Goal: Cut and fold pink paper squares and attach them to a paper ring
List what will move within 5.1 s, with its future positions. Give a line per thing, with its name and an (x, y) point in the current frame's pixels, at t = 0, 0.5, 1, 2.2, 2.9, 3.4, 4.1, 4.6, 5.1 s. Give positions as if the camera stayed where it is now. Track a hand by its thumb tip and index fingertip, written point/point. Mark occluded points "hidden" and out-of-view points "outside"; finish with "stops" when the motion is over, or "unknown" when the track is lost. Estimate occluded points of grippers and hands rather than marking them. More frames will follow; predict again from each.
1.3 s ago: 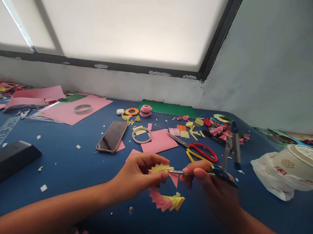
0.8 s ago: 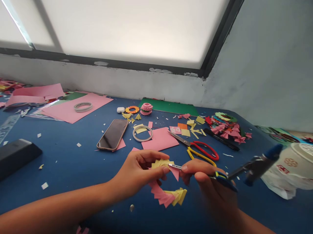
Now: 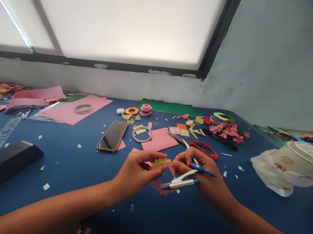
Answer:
pink and yellow paper ring: (163, 176) (163, 178) (162, 176) (165, 162) (169, 174) (171, 180) (173, 175) (172, 181) (174, 182)
blue and silver drawing compass: (190, 174) (192, 181) (190, 180) (172, 163) stops
left hand: (167, 167)/(167, 160) (163, 172)/(170, 163) (166, 170)/(169, 160) (162, 174)/(166, 176) (164, 192)/(176, 196) (171, 198)/(171, 203) (166, 191)/(170, 190) (165, 191)/(169, 193) (164, 193)/(170, 194)
right hand: (172, 165)/(188, 167) (175, 168)/(192, 174) (173, 169)/(189, 176) (177, 179)/(175, 171) (177, 180)/(171, 186) (183, 191)/(177, 195) (185, 194)/(172, 192) (187, 192)/(174, 194) (197, 197)/(176, 196)

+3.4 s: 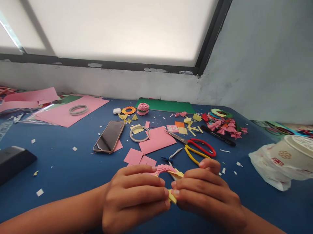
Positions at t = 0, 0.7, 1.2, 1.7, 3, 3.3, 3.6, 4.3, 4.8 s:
pink and yellow paper ring: (168, 182) (170, 176) (169, 182) (171, 184) (170, 185) (170, 181) (170, 179) (166, 187) (165, 188)
left hand: (168, 202)/(168, 206) (164, 193)/(167, 192) (161, 193)/(166, 195) (160, 196)/(167, 196) (163, 192)/(165, 198) (161, 190)/(166, 196) (159, 188)/(163, 194) (161, 206)/(160, 203) (161, 210)/(160, 206)
right hand: (180, 193)/(175, 197) (182, 196)/(169, 194) (184, 194)/(171, 196) (195, 199)/(174, 198) (178, 194)/(176, 205) (179, 189)/(174, 200) (181, 184)/(172, 192) (177, 199)/(169, 202) (177, 200)/(170, 209)

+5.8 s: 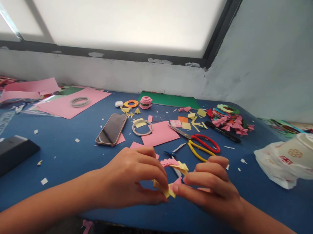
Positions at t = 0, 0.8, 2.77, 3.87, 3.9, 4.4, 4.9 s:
pink and yellow paper ring: (171, 177) (168, 179) (166, 174) (160, 174) stops
small folded pink paper piece: (181, 110) (181, 110) (181, 110) (178, 107) (178, 107) (183, 157) (185, 161)
left hand: (170, 199)/(168, 193) (166, 180)/(167, 182) unknown
right hand: (177, 181)/(174, 191) (176, 177)/(175, 178) (168, 164)/(168, 169) (177, 108)/(177, 107) (177, 107)/(177, 108) (181, 155)/(182, 145) (177, 153)/(178, 157)

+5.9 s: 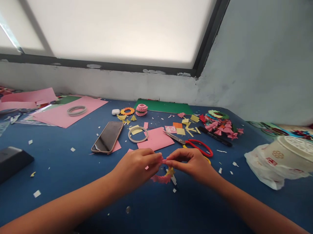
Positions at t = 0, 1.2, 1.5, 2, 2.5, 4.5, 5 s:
pink and yellow paper ring: (161, 171) (166, 173) (167, 174) (167, 173) (168, 164) (171, 182) (171, 178)
small folded pink paper piece: (164, 161) (167, 160) (167, 160) (166, 159) (168, 161) hidden (158, 188)
left hand: (160, 162)/(163, 161) (164, 168)/(167, 162) (167, 172)/(169, 166) (165, 164)/(169, 160) (167, 166)/(167, 164) (169, 204)/(168, 200) (167, 203)/(165, 201)
right hand: (165, 164)/(166, 163) (166, 163)/(172, 165) (166, 167)/(171, 168) (169, 164)/(167, 163) (170, 167)/(166, 163) unknown

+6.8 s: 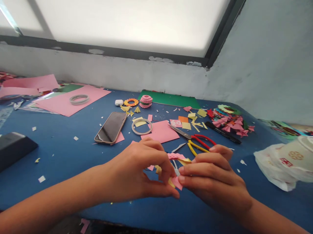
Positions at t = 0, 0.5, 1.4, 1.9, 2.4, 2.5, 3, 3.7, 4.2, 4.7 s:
pink and yellow paper ring: (174, 170) (178, 174) (176, 166) (171, 153) (169, 164) (168, 165) (167, 165) (167, 170) (168, 164) (169, 157)
small folded pink paper piece: (178, 184) (183, 169) (175, 156) (164, 146) hidden hidden hidden hidden hidden hidden
left hand: (177, 195)/(166, 184) (178, 170)/(177, 170) (176, 159)/(176, 157) (171, 150)/(167, 141) (173, 155)/(175, 154) (173, 157)/(174, 156) (173, 158)/(170, 161) (176, 163)/(178, 163) (174, 156)/(176, 155) (173, 149)/(175, 150)
right hand: (186, 172)/(181, 183) (181, 173)/(182, 172) (181, 156)/(177, 148) (178, 152)/(173, 149) (174, 158)/(172, 164) (174, 159)/(171, 166) (172, 160)/(167, 163) (172, 163)/(167, 166) (172, 160)/(165, 160) (173, 159)/(165, 157)

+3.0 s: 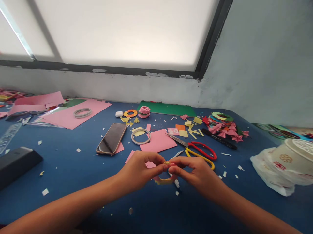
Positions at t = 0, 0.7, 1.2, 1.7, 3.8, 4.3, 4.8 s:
pink and yellow paper ring: (165, 173) (165, 178) (166, 172) (166, 165) (157, 171) (165, 155) (166, 152)
blue and silver drawing compass: (173, 172) (173, 172) (173, 172) (173, 172) (173, 172) (182, 149) (180, 155)
left hand: (169, 166)/(168, 169) (172, 170)/(175, 170) (170, 163)/(173, 162) (169, 157)/(171, 158) unknown
right hand: (169, 168)/(165, 171) (169, 171)/(165, 174) (168, 168)/(163, 168) (169, 166)/(163, 165) (172, 163)/(166, 160) (166, 163)/(161, 160) unknown

